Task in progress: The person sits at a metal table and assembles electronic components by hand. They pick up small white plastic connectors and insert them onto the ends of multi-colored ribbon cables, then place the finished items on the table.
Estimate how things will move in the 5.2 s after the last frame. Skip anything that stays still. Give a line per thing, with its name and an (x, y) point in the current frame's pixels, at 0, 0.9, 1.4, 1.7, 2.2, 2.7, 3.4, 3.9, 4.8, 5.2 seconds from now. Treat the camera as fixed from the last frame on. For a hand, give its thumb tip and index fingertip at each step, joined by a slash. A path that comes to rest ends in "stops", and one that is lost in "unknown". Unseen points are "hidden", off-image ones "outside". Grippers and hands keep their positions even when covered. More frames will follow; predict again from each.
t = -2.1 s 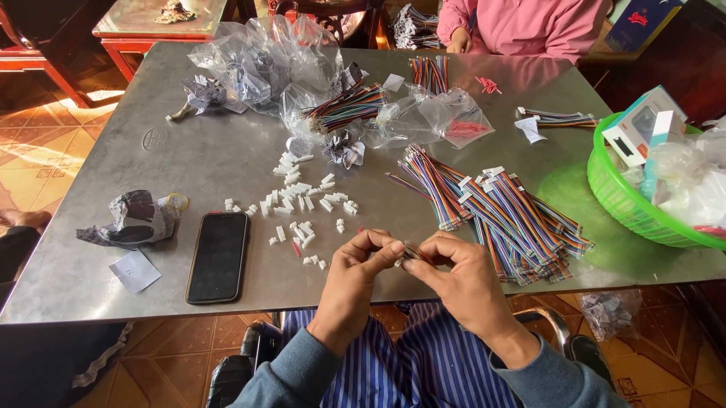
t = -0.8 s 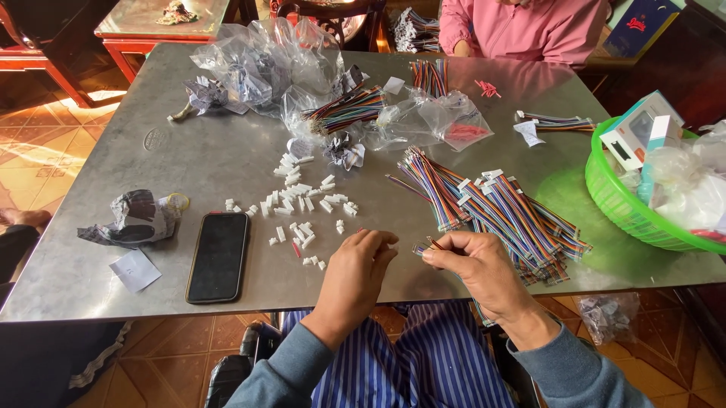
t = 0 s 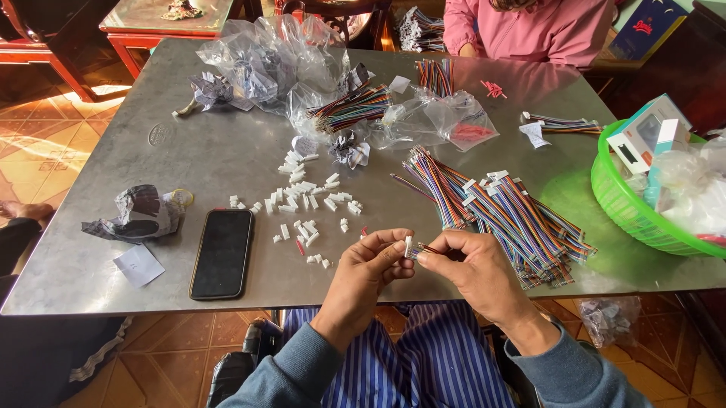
left hand: (404, 244)/(410, 236) (409, 254)/(413, 237) (411, 257)/(412, 238) (409, 256)/(410, 239) (409, 254)/(411, 238) (407, 250)/(410, 234) stops

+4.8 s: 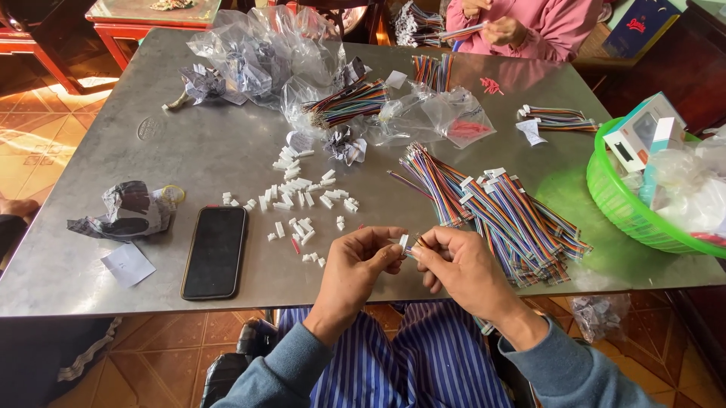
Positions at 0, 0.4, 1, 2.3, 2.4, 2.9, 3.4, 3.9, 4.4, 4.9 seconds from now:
left hand: (400, 249)/(401, 233) (400, 249)/(401, 234) (399, 247)/(403, 233) (394, 234)/(399, 239) (400, 240)/(402, 249) (404, 241)/(402, 263) (399, 236)/(405, 253) stops
right hand: (413, 249)/(414, 265) (412, 247)/(413, 262) (413, 246)/(407, 259) (413, 247)/(405, 258) (408, 248)/(400, 260) (409, 253)/(409, 265) (405, 258)/(410, 264) (410, 262)/(413, 272) (412, 261)/(418, 272) (418, 256)/(412, 259)

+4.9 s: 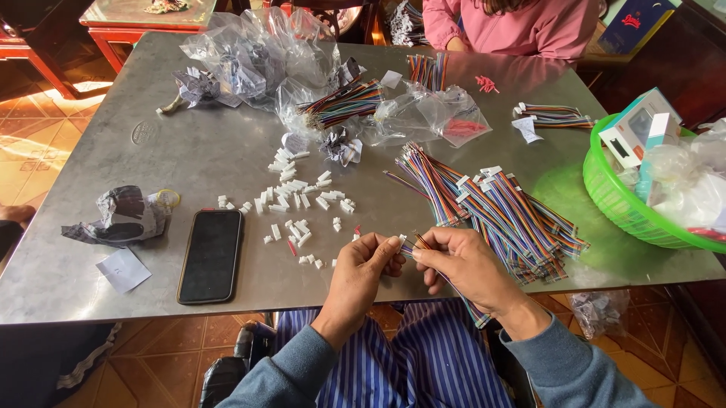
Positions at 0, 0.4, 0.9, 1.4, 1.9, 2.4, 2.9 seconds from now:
left hand: (395, 238)/(402, 254) (397, 237)/(407, 251) (407, 255)/(406, 246) (408, 256)/(407, 245) (395, 243)/(404, 252) stops

